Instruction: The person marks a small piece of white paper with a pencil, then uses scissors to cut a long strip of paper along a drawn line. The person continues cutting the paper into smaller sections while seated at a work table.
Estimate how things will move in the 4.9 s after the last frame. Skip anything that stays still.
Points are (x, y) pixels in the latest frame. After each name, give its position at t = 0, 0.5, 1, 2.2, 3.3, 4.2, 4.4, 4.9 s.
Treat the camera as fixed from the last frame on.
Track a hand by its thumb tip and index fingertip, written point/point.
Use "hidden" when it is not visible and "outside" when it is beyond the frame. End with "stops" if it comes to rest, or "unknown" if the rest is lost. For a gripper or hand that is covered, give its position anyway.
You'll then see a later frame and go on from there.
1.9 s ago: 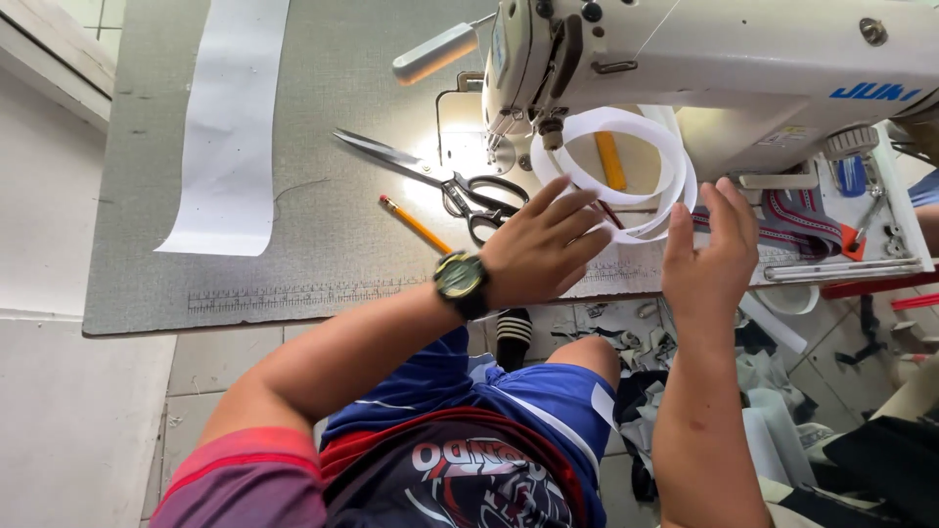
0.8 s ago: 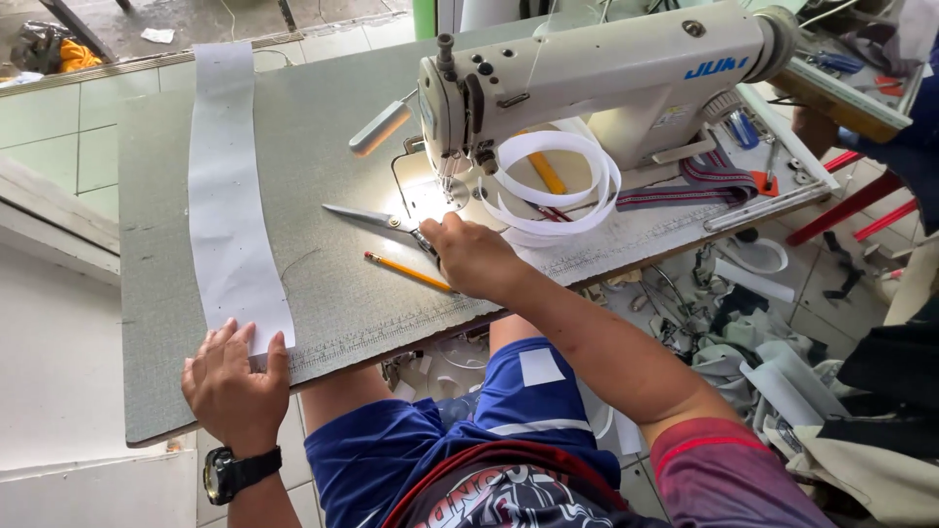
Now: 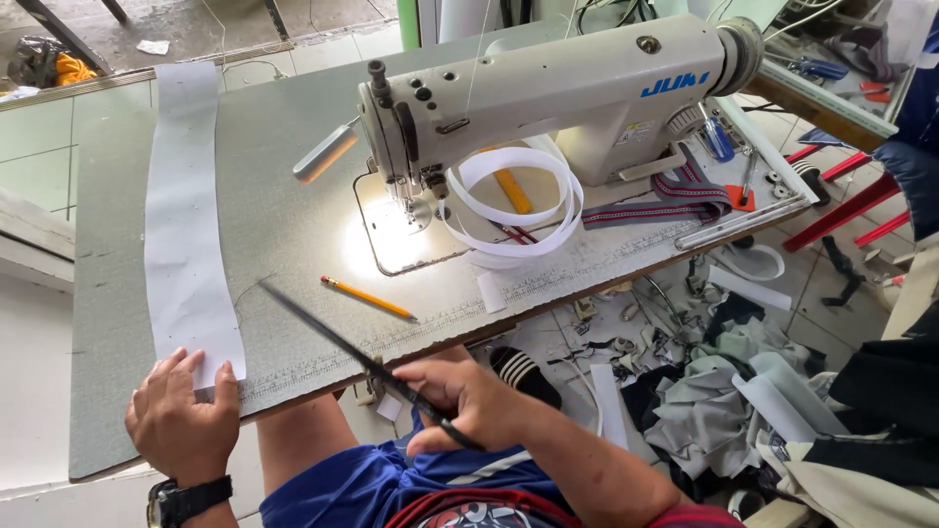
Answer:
large black-handled scissors: (373, 367) (378, 381) (407, 385) (390, 381) (354, 390) (353, 271) (362, 265) (372, 264)
long white paper strip with drawn lines: (182, 227) (181, 226) (202, 269) (276, 365) (252, 335) (240, 318) (238, 310) (238, 308)
yellow pencil with red eraser: (370, 299) (370, 299) (370, 299) (384, 278) (367, 296) (367, 296) (352, 278) (334, 311)
left hand: (219, 369)/(200, 358) (239, 371)/(208, 354) (265, 422)/(266, 400) (368, 510)/(369, 480) (253, 345)/(218, 315) (278, 351)/(246, 336) (281, 346)/(242, 322) (285, 349)/(235, 322)
right hand: (414, 454)/(387, 378) (415, 469)/(404, 402) (425, 460)/(424, 408) (392, 472)/(382, 411) (370, 464)/(369, 400) (404, 309)/(382, 263) (404, 306)/(392, 260) (402, 306)/(403, 264)

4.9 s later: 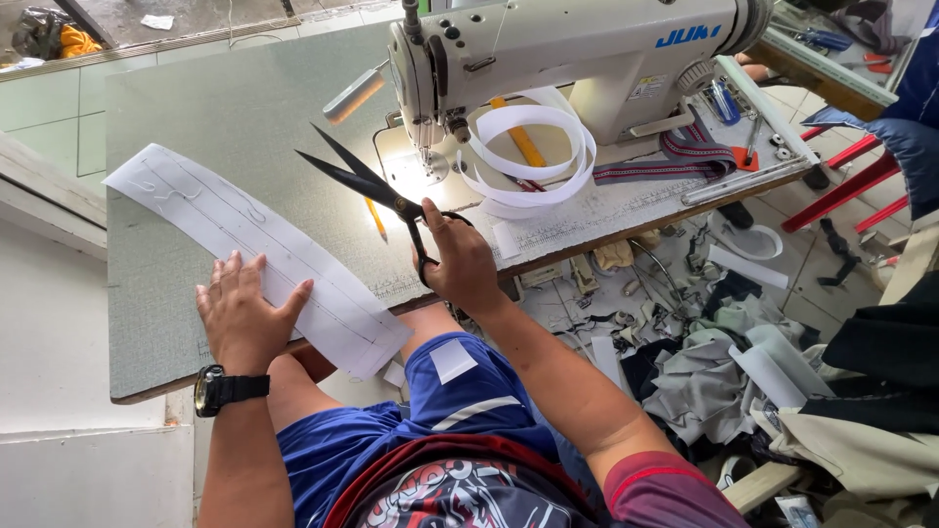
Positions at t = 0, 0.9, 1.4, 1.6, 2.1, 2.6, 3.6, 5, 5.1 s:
large black-handled scissors: (395, 201) (312, 191) (393, 219) (458, 228) (453, 192) (343, 229) (314, 223) stops
yellow pencil with red eraser: (374, 213) (325, 216) (398, 234) (459, 242) (471, 180) (481, 197) stops
right hand: (421, 244)/(425, 200) (342, 253)/(345, 205) (438, 266)/(424, 221) (483, 287)/(487, 232) (494, 240)/(482, 196) (387, 267)/(383, 232) (355, 258)/(357, 230) stops

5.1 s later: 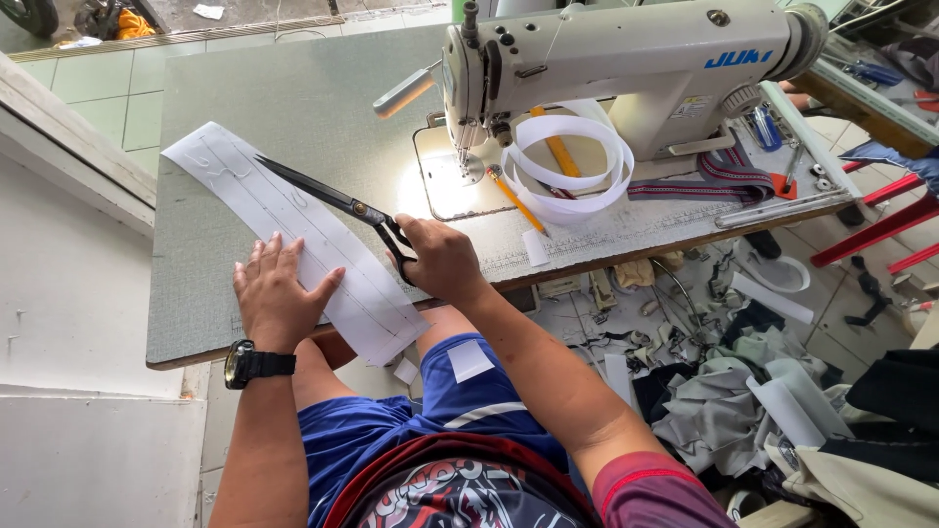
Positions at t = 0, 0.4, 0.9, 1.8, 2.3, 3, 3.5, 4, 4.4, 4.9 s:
large black-handled scissors: (358, 210) (358, 208) (359, 208) (360, 209) (455, 316) (439, 361) (447, 346) (446, 376) (430, 378) (454, 355)
long white paper strip with drawn lines: (299, 227) (299, 227) (299, 227) (299, 230) (293, 223) (266, 204) (268, 210) (297, 219) (315, 229) (302, 197)
left hand: (341, 270)/(300, 243) (342, 270)/(300, 244) (342, 270)/(300, 244) (334, 271)/(309, 253) (340, 273)/(310, 242) (332, 269)/(306, 233) (333, 266)/(304, 231) (345, 266)/(315, 232) stops
right hand: (391, 251)/(394, 219) (391, 250)/(393, 218) (391, 251)/(393, 219) (392, 251)/(398, 218) (455, 382)/(462, 341) (458, 428)/(462, 406) (457, 409)/(460, 387) (459, 438)/(457, 416) (443, 438)/(442, 419) (477, 394)/(457, 401)

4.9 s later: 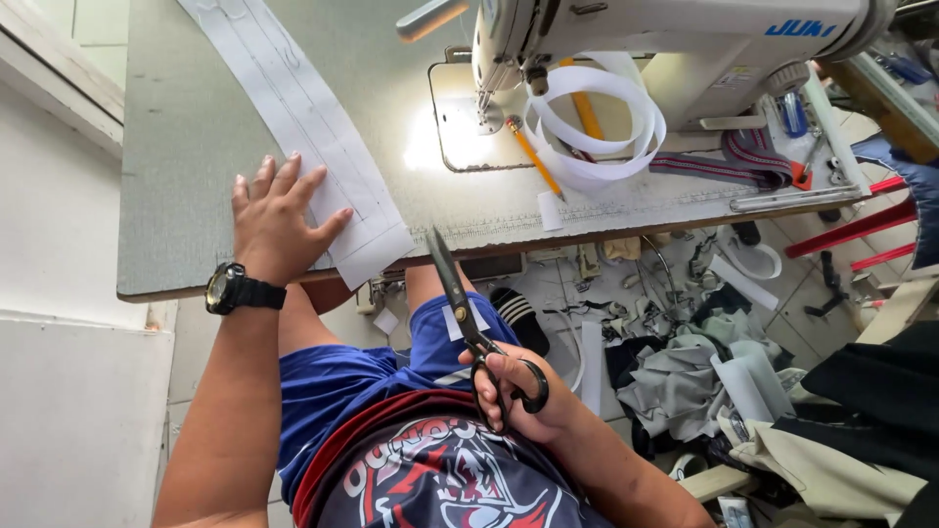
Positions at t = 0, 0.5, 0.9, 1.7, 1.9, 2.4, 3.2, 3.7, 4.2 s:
large black-handled scissors: (464, 315) (432, 326) (431, 331) (433, 329) (432, 329) (432, 329) (433, 328) (430, 324) (433, 332)
long white paper strip with drawn lines: (308, 125) (307, 113) (307, 112) (309, 110) (309, 108) (310, 109) (311, 108) (313, 119) (325, 157)
right hand: (487, 357)/(462, 361) (463, 373)/(437, 376) (438, 392)/(438, 375) (437, 390)/(436, 372) (437, 391)/(436, 373) (437, 391)/(436, 372) (436, 389)/(437, 371) (437, 390)/(437, 372) (438, 397)/(441, 371)

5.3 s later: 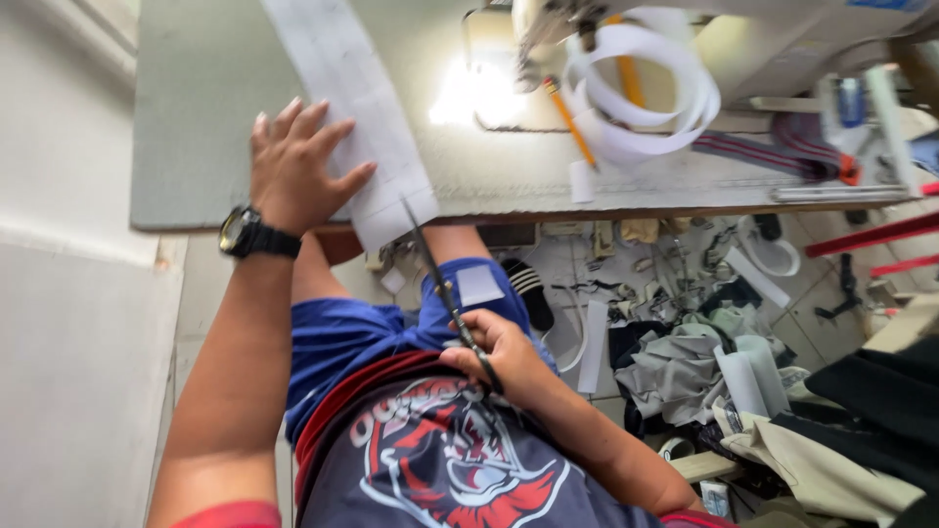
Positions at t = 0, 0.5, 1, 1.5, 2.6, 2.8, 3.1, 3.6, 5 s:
long white paper strip with drawn lines: (349, 85) (364, 124) (363, 125) (364, 126) (367, 134) (364, 131) (370, 134) (355, 90) (383, 162)
left hand: (370, 169)/(350, 127) (371, 169)/(351, 129) (372, 167)/(352, 127) (372, 168)/(353, 127) (376, 190)/(363, 157) (376, 192)/(363, 161) (379, 199)/(369, 173) (379, 202)/(368, 174) (405, 230)/(405, 234)

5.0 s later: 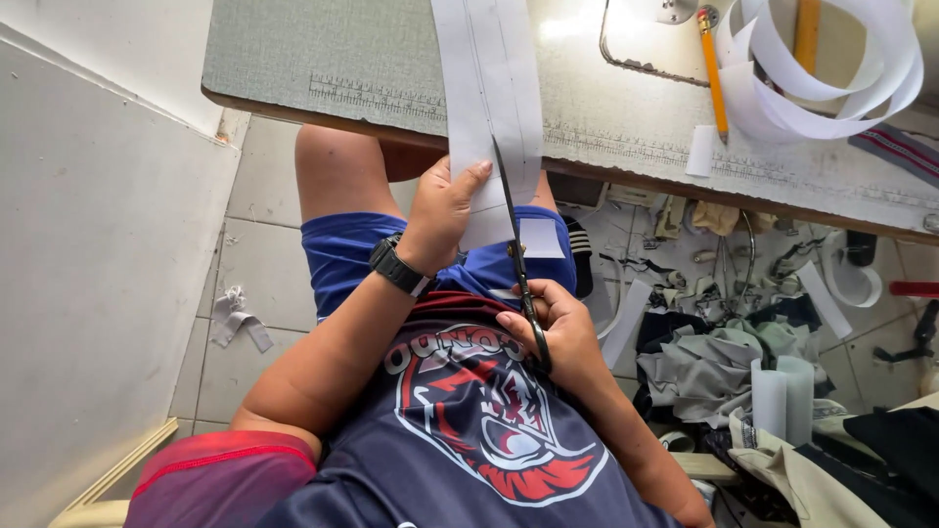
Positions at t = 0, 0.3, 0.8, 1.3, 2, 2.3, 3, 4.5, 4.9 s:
long white paper strip with drawn lines: (490, 70) (492, 74) (492, 71) (493, 74) (499, 80) (495, 83) (494, 91) (495, 117) (500, 131)
left hand: (493, 157)/(491, 161) (498, 173)/(495, 174) (496, 167)/(496, 173) (497, 164)/(499, 169) (500, 195)/(502, 199) (503, 200)/(505, 205) (478, 147)/(487, 162) (480, 176)/(492, 191) (487, 170)/(492, 181)

